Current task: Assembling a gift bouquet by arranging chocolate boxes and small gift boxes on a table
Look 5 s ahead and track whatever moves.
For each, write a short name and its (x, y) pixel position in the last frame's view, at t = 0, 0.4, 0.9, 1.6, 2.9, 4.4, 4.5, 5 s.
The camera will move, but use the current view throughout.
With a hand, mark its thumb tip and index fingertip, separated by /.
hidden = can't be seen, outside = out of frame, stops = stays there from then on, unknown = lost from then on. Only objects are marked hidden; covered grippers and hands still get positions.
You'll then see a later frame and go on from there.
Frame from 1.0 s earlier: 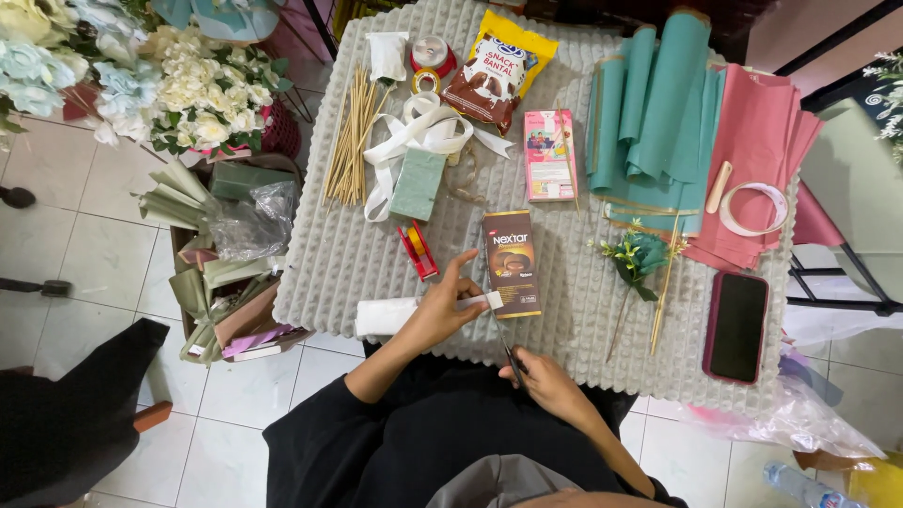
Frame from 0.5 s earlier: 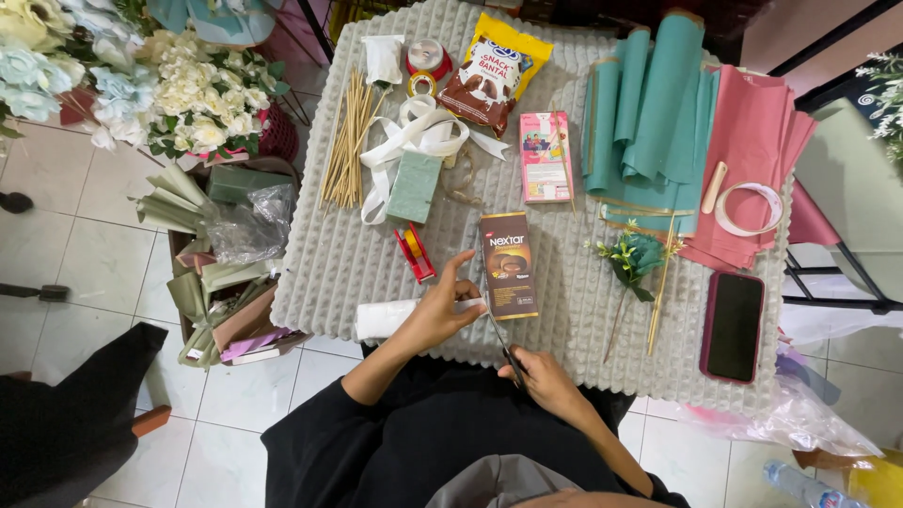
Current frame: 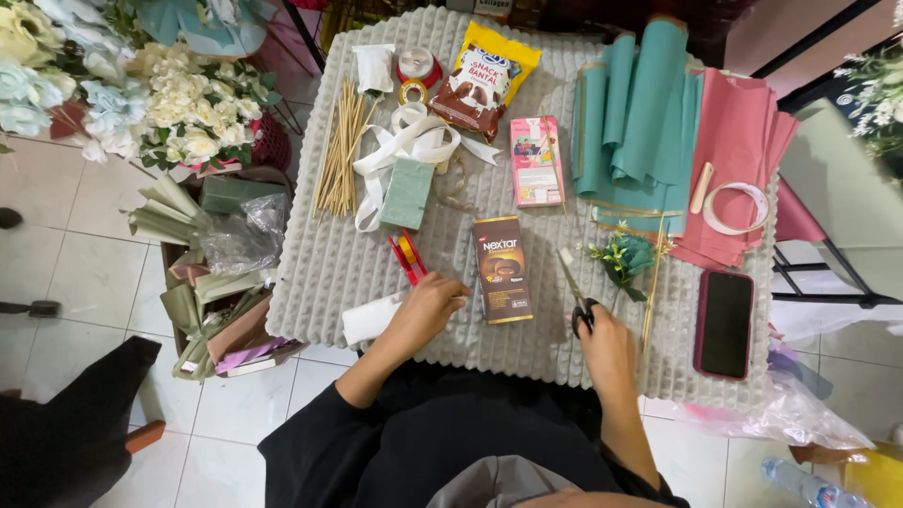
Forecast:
brown Nextar chocolate box: (502, 270) (502, 270) (502, 270) (503, 273) (544, 283) (544, 283) (544, 283) (544, 252)
black-handled scissors: (577, 295) (545, 284) (545, 284) (545, 284) (609, 357) (620, 361) (621, 361) (624, 396)
small white tape piece: (566, 257) (539, 254) (541, 257) (545, 262) (636, 346) (626, 327) (620, 327) (611, 298)
left hand: (465, 304)/(466, 298) (472, 292)/(472, 287) (476, 274)/(483, 249) (509, 306)/(514, 284) (577, 351)/(579, 336) (567, 352)/(569, 340) (571, 350)/(571, 337) (525, 278)/(519, 241)
right hand: (578, 320)/(589, 318) (570, 309)/(574, 311) (545, 256)/(547, 253) (549, 264)/(556, 246) (624, 346)/(661, 326) (579, 333)/(661, 335) (578, 334)/(657, 332) (582, 305)/(625, 296)

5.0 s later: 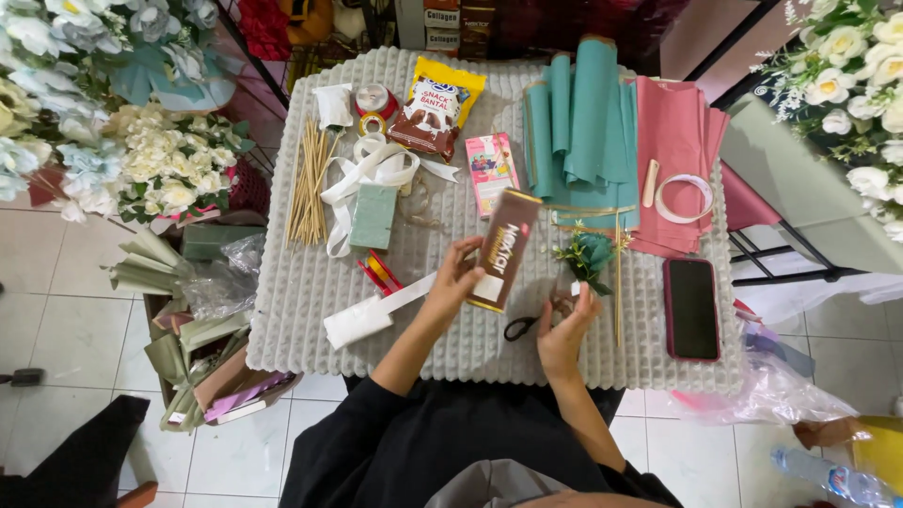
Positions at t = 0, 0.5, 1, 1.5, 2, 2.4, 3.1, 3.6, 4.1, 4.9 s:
brown Nextar chocolate box: (504, 250) (475, 252) (518, 252) (512, 265) (497, 284) (503, 270) (503, 277) (492, 279) (469, 290) (475, 267)
black-handled scissors: (528, 323) (528, 323) (528, 323) (528, 323) (528, 323) (528, 323) (528, 323) (528, 323) (529, 290) (531, 277)
small white tape piece: (576, 288) (571, 282) (567, 275) (562, 269) (551, 276) (562, 282) (540, 307) (548, 293) (556, 282) (524, 316)
left hand: (488, 276)/(481, 243) (442, 256)/(468, 244) (509, 305)/(508, 274) (488, 277)/(475, 244) (479, 255)/(477, 231) (490, 257)/(459, 216) (468, 241)/(471, 224) (470, 267)/(469, 219) (495, 257)/(464, 232) (516, 319)/(512, 315)
right hand: (551, 299)/(588, 284) (535, 288)/(568, 264) (522, 289)/(582, 262) (525, 296)/(582, 263) (519, 309)/(570, 265) (516, 308)/(582, 277) (492, 324)/(538, 310) (519, 320)/(570, 286) (513, 307)/(546, 276) (525, 321)/(555, 291)

